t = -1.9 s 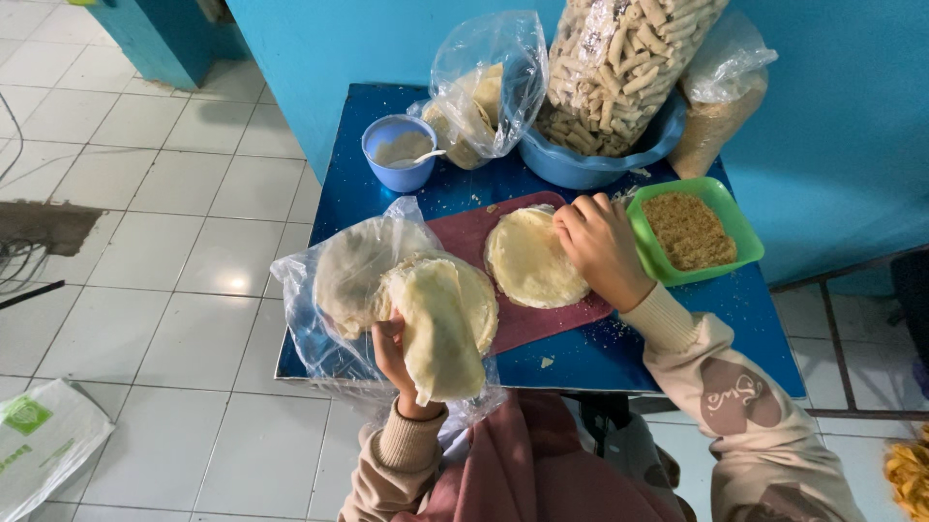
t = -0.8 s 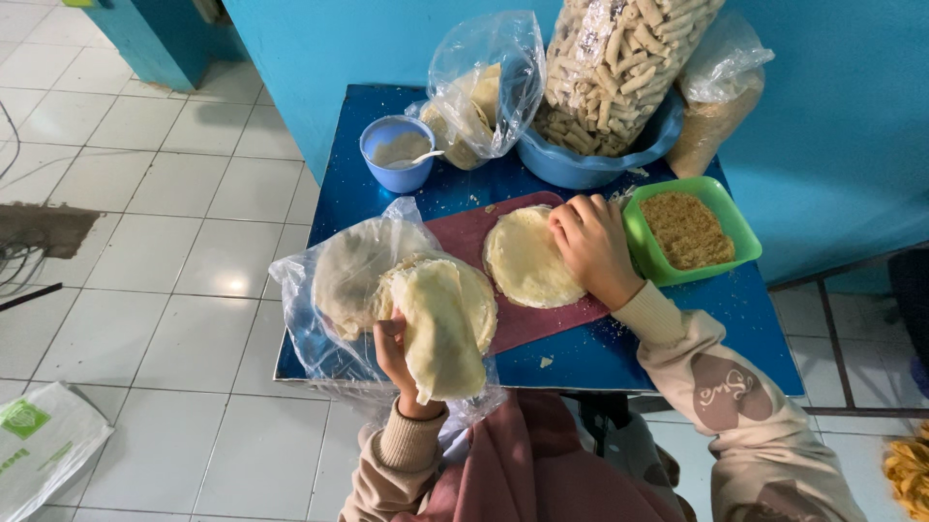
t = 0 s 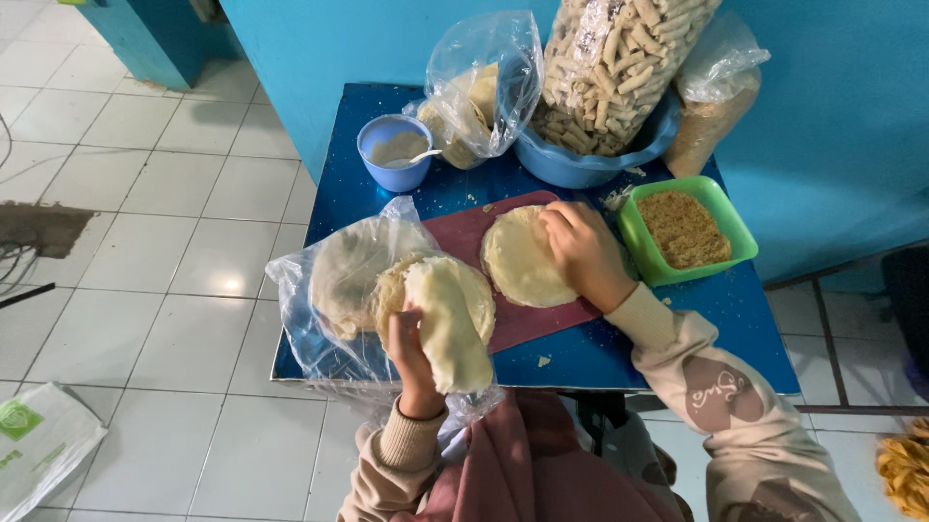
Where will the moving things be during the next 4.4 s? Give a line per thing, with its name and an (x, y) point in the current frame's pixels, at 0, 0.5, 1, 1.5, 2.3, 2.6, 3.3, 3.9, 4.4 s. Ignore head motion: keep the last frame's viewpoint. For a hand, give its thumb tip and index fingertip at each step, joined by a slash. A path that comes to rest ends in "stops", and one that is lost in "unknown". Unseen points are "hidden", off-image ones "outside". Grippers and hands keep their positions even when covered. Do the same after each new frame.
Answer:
bunch of thin round pastry wrappers: (450, 325) (496, 300) (488, 299) (485, 307) (478, 310) (483, 309) (486, 299) (489, 303) (498, 307)
left hand: (407, 313)/(422, 292) (478, 301)/(480, 274) (469, 293)/(472, 276) (490, 309)/(470, 280) (466, 308)/(456, 278) (481, 324)/(454, 275) (501, 319)/(470, 266) (494, 324)/(467, 268) (484, 322)/(467, 269)
right hand: (548, 233)/(542, 219) (538, 243)/(539, 211) (514, 302)/(514, 287) (508, 299)/(508, 293) (504, 328)/(507, 315) (513, 311)/(504, 311) (513, 312)/(515, 304) (504, 314)/(501, 278) (514, 289)/(514, 279)

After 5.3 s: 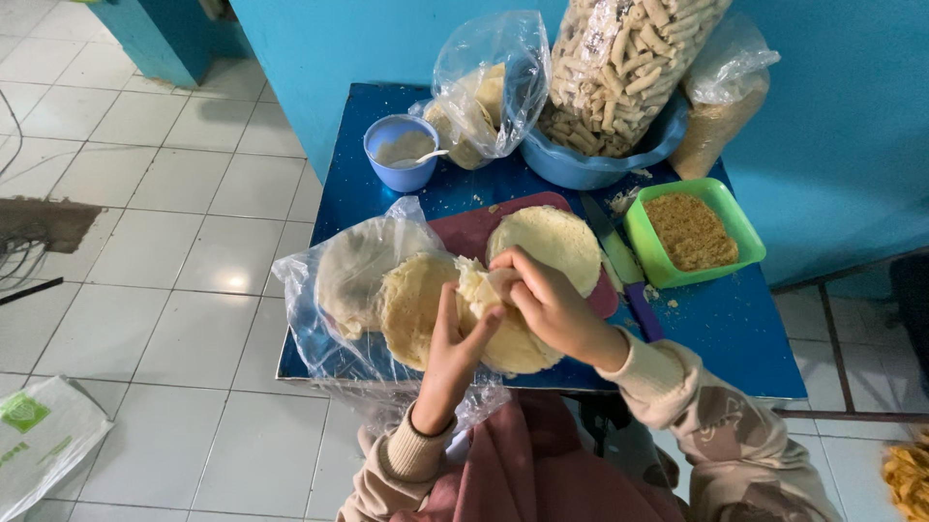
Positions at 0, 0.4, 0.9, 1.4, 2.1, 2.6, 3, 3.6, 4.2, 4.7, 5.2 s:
bunch of thin round pastry wrappers: (501, 316) (511, 311) (505, 310) (494, 306) (420, 291) (445, 294) (449, 296) (464, 290) (480, 278) (484, 277) (487, 284)
single thin round pastry wrapper: hidden (519, 268) (534, 288) (552, 288) (600, 215) (544, 248) (546, 251) (538, 255) (543, 252) stops
left hand: (497, 312)/(480, 287) (477, 300)/(477, 299) (479, 314)/(481, 282) (471, 296)/(477, 271) (379, 277)/(388, 263) (415, 280)/(423, 263) (429, 282)/(437, 269) (442, 282)/(455, 262) (465, 314)/(465, 257) (483, 308)/(480, 270) (484, 305)/(482, 269)
right hand: (512, 281)/(496, 267) (519, 258)/(528, 251) (505, 277)/(515, 274) (526, 274)/(532, 267) (599, 187)/(592, 190) (522, 253)/(523, 241) (514, 275)/(524, 271) (531, 247)/(530, 225) (526, 261)/(518, 234) (505, 302)/(507, 292) (498, 293)/(503, 266)

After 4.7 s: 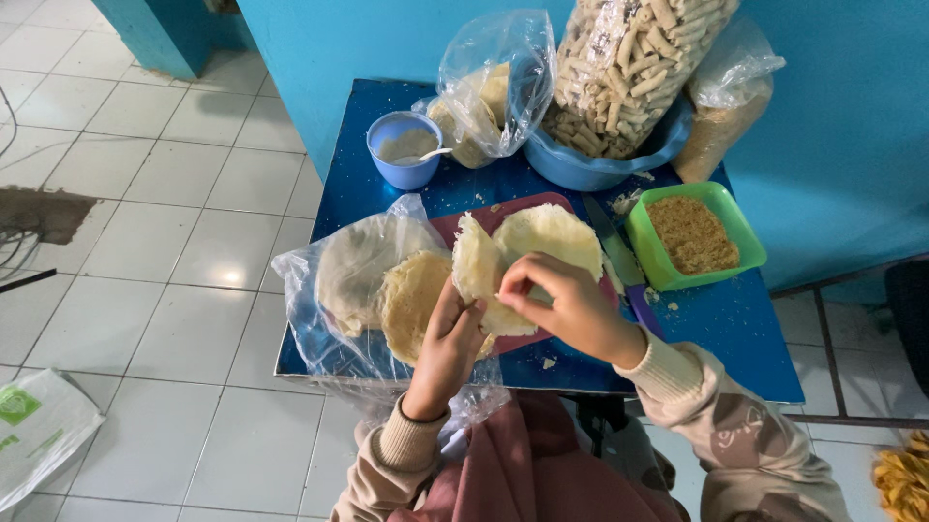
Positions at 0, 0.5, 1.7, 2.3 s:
bunch of thin round pastry wrappers: (485, 276) (487, 283) (436, 307) (453, 313)
single thin round pastry wrapper: hidden hidden (620, 212) (551, 242)
left hand: (482, 307)/(480, 269) (483, 304)/(482, 268) (397, 287)/(410, 273) (424, 295)/(434, 278)
right hand: (505, 301)/(508, 292) (498, 292)/(504, 266) (623, 174)/(623, 181) (538, 254)/(540, 244)

